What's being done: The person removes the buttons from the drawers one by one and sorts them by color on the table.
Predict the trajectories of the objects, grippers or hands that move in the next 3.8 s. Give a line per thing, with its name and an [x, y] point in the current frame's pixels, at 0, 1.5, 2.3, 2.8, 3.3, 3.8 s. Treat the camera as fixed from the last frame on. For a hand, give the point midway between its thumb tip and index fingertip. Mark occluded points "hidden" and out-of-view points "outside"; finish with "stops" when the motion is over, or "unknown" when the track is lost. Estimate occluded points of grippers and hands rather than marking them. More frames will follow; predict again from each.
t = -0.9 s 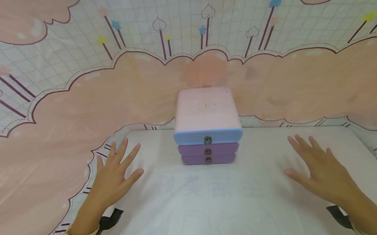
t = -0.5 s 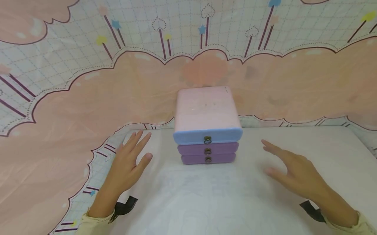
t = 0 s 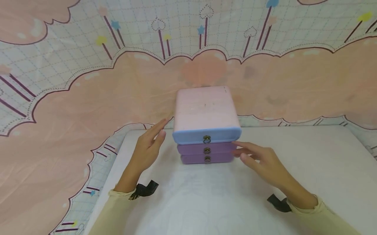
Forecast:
blue plastic drawer: [207, 136] [207, 135] [207, 136] [208, 140] [209, 146] [209, 149]
left hand: [163, 126] [177, 114] stops
right hand: [232, 149] [200, 145] [202, 148] [204, 153] [204, 161] [204, 166]

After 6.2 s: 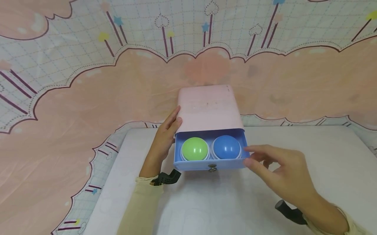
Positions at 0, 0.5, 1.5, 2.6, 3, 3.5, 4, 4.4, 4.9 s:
blue dome button: [226, 148] [226, 148] [226, 147] [225, 148] [224, 148] [228, 147] [233, 144] [245, 140] [263, 131]
right hand: [240, 157] [232, 143] [219, 147] [217, 147] [217, 148] [222, 144] [227, 141] [237, 138] [258, 129]

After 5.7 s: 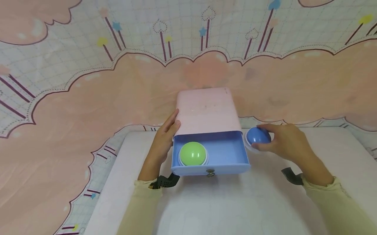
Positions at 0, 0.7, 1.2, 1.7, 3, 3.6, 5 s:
blue dome button: [258, 138] [252, 151] [253, 156] [253, 157] stops
right hand: [251, 137] [243, 151] [245, 156] [245, 156] [247, 158] [247, 157] [248, 145]

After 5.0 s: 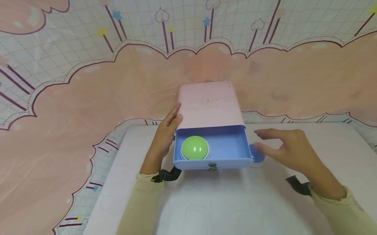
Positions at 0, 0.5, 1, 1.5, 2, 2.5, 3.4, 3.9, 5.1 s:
green dome button: [195, 148] [195, 148] [195, 148] [195, 148] [193, 147] [193, 148] [195, 146] [204, 142] [249, 134]
right hand: [250, 140] [233, 137] [208, 145] [192, 147] [184, 145] [184, 149] [187, 144] [196, 139] [239, 130]

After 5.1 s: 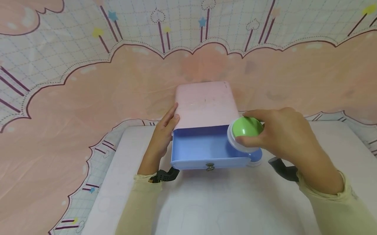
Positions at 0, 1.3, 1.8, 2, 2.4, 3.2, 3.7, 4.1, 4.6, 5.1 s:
green dome button: [246, 133] [270, 148] [267, 160] [267, 163] [264, 173] [261, 176] stops
right hand: [235, 129] [261, 145] [259, 157] [260, 160] [257, 170] [253, 173] [251, 174] [251, 176] [251, 174] [254, 165]

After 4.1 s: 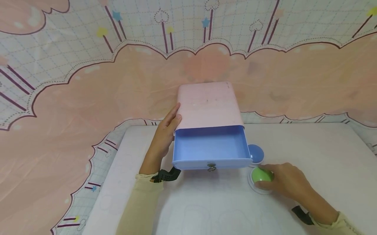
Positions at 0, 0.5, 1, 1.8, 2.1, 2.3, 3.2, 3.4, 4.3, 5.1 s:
blue plastic drawer: [211, 151] [211, 151] [211, 151] [211, 151] [211, 151] [211, 151] [212, 149] [211, 148] [210, 143] [210, 139]
right hand: [253, 177] [253, 175] [256, 166] [249, 159] [243, 161] [242, 163] [242, 159] [242, 157] [238, 146] [238, 138]

